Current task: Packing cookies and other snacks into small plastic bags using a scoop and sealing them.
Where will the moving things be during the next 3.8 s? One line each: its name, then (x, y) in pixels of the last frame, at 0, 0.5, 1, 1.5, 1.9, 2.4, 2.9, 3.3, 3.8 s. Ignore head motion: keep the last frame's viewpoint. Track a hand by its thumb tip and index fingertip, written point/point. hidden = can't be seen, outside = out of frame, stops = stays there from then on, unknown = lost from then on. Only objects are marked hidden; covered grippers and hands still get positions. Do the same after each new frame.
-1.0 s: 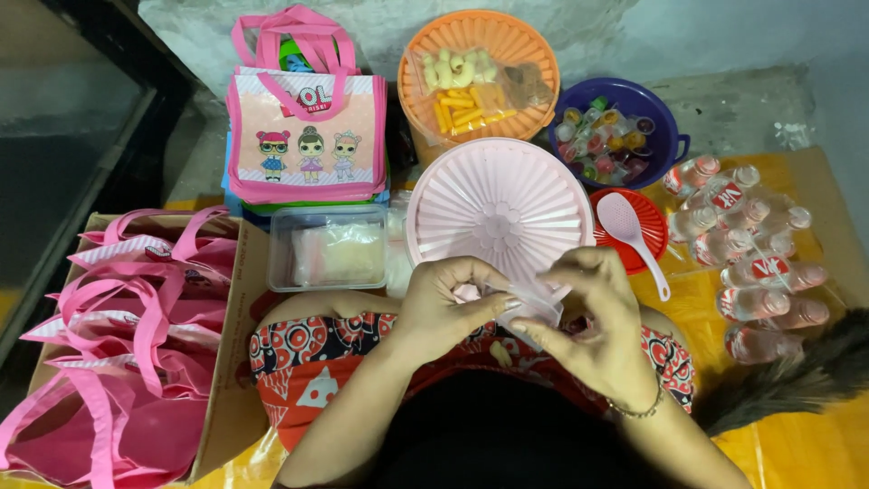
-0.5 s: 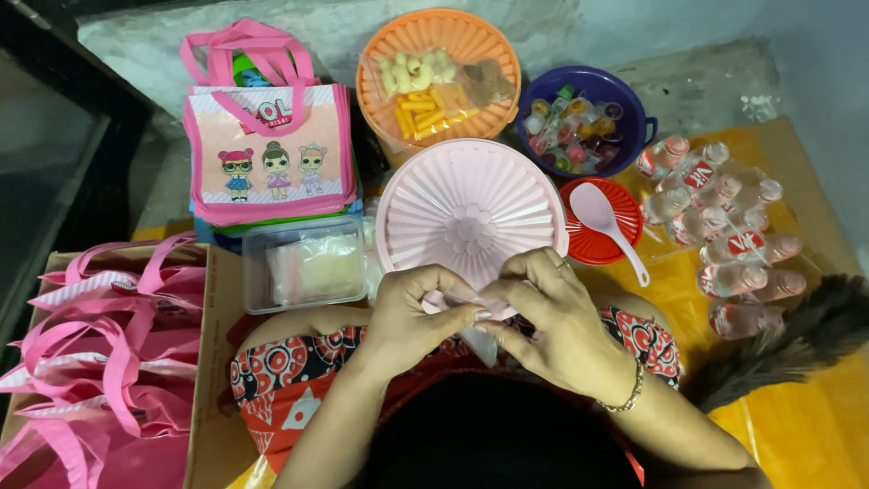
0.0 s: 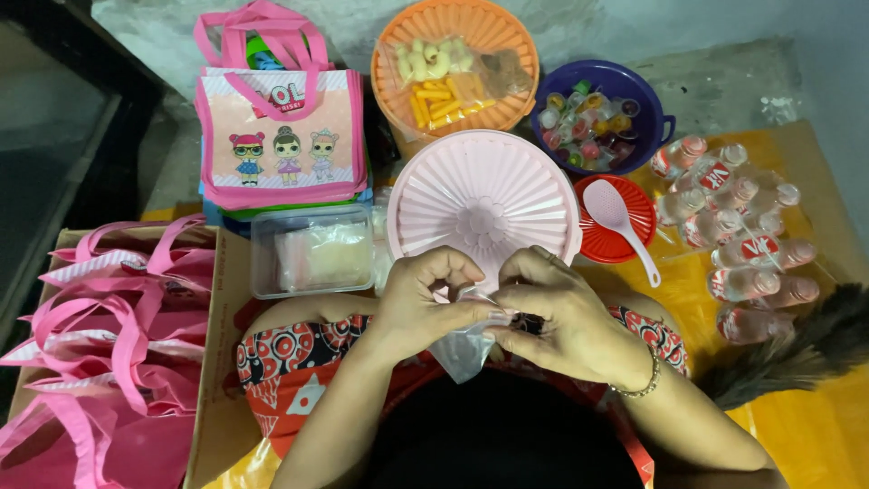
small clear plastic bag: (468, 334) (487, 284) (498, 297) (477, 298) (507, 313) (499, 306) (494, 309) (493, 354) (460, 385)
purple basket of jelly cups: (597, 118) (597, 118) (597, 118) (597, 118) (597, 118) (598, 107) (678, 74) (630, 115) (480, 219)
left hand: (495, 313)/(478, 281) (508, 308)/(474, 235) (496, 311)/(487, 273) (501, 290)/(485, 271) (533, 313)/(517, 292) (519, 311)/(495, 288) (517, 307)/(491, 292) (521, 357)/(498, 329) (494, 389)/(471, 347)
right hand: (488, 331)/(503, 319) (479, 305)/(492, 318) (499, 338)/(496, 282) (656, 158)/(643, 153) (642, 150)/(644, 170) (637, 155)/(640, 135) (712, 142)/(720, 145) (714, 192)/(725, 200) (572, 255)/(565, 252)

